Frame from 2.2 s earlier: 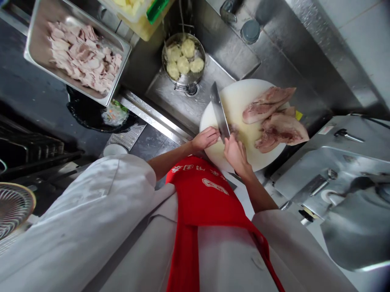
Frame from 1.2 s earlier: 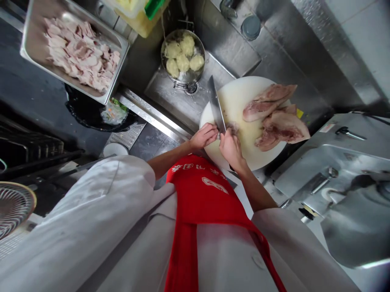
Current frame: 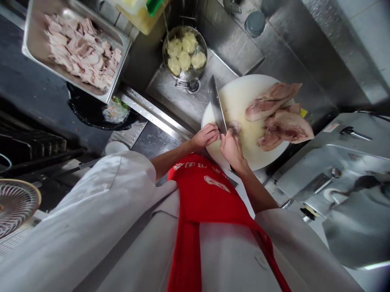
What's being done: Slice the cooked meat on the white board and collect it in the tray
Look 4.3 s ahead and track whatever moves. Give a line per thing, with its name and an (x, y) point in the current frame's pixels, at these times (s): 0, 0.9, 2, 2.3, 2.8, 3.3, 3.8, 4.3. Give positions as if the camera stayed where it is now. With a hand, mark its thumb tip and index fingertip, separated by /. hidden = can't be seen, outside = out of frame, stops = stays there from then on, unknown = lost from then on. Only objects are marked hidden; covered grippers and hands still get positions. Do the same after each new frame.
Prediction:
steel cleaver: (217, 106) (217, 116) (213, 109) (215, 111) (216, 121) (214, 118) (210, 112) (210, 119)
left hand: (218, 139)/(220, 135) (216, 139)/(220, 135) (215, 139)/(218, 135) (214, 140)/(218, 135) (214, 140)/(217, 136) (212, 140)/(216, 136) stops
right hand: (223, 136)/(225, 135) (226, 144)/(227, 142) (221, 141)/(223, 140) (224, 142)/(225, 140) (222, 145)/(224, 143) (221, 144)/(222, 142) (218, 143)/(220, 142) (218, 146)/(219, 145)

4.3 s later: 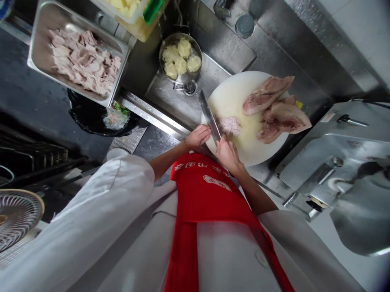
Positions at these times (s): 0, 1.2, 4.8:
steel cleaver: (210, 116) (260, 166) hidden
small bunch of meat slices: (229, 126) (239, 133) hidden
left hand: (210, 137)/(213, 133) (238, 134)/(240, 124) (299, 123)/(307, 113)
right hand: (219, 141)/(219, 140) (253, 184)/(251, 192) unknown

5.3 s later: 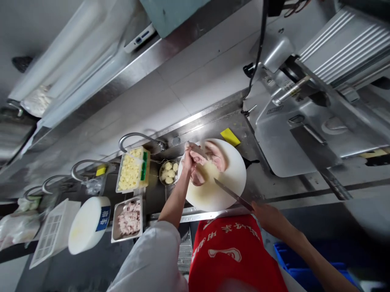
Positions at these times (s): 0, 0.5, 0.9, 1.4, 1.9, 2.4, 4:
steel cleaver: (232, 194) (218, 189) (207, 185) (206, 186) (191, 189) (192, 190) (193, 174)
broad slab of cooked pork: (198, 156) (174, 196) (182, 185) (193, 195) (196, 196) (199, 196) (197, 184)
left hand: (195, 147)/(200, 146) (168, 189)/(173, 187) (185, 190)/(180, 181) (189, 208)/(188, 202) (194, 200)/(195, 197) (197, 200)/(197, 197) (184, 196)/(186, 192)

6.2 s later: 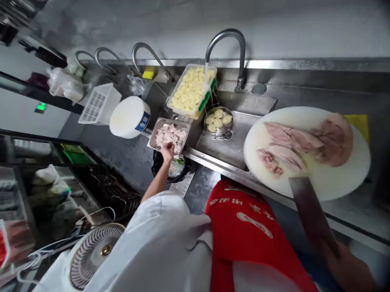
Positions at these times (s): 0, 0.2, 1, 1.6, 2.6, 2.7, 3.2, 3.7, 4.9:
steel cleaver: hidden hidden (284, 159) (292, 158) (287, 169) (282, 161) (284, 165) (283, 160) (270, 145)
small strip of cooked pork: (269, 162) (269, 162) (253, 161) (265, 161) (271, 163) (270, 163) (271, 163) stops
left hand: (173, 145)/(172, 143) (190, 139)/(188, 132) (252, 167)/(250, 158) (272, 166)/(273, 159) (280, 166)/(276, 165) (281, 166)/(277, 164) (280, 166)/(277, 164) (282, 166)/(278, 164) (282, 165)/(281, 163)

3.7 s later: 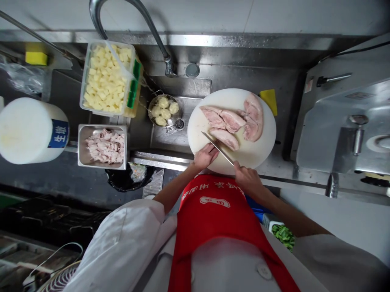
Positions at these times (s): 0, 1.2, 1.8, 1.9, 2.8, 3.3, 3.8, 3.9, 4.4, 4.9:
steel cleaver: (219, 148) (207, 136) (208, 138) (205, 132) (210, 142) (210, 144) (212, 146) (213, 148) stops
right hand: (240, 172)/(236, 166) (228, 158)/(225, 153) (227, 159)/(225, 153) (225, 153)/(223, 149) (232, 164)/(228, 158) (233, 165)/(229, 158) (234, 168)/(230, 164) (233, 168)/(229, 165) (234, 171)/(230, 168) (235, 172)/(230, 169)

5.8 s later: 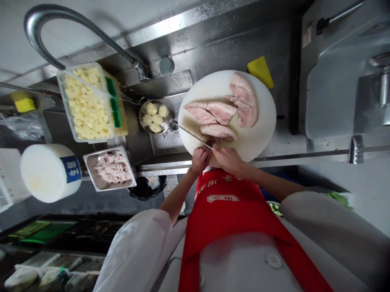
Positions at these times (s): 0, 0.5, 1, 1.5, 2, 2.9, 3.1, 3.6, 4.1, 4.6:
steel cleaver: (195, 136) (193, 135) (190, 134) (194, 139) (208, 150) (205, 151) (203, 148) (195, 138) (211, 140) (215, 142)
small strip of cooked pork: (207, 151) (205, 151) (204, 151) (204, 151) (205, 153) (203, 153) (203, 152) (204, 150) (197, 154) (201, 150)
left hand: (210, 154)/(210, 152) (209, 154)/(210, 153) (209, 154)/(210, 153) (209, 154)/(210, 152) (209, 154)/(210, 152) (208, 154)/(209, 153) (208, 154)/(209, 151) (209, 154)/(208, 149) (198, 151)/(202, 146) (207, 153)/(202, 145)
right hand: (218, 156)/(216, 152) (216, 156)/(214, 152) (215, 156)/(213, 153) (220, 161)/(218, 157) (237, 172)/(231, 170) (234, 170)/(229, 168) (232, 171)/(228, 169) (215, 156)/(214, 152) (229, 156)/(231, 156) (232, 157)/(235, 156)

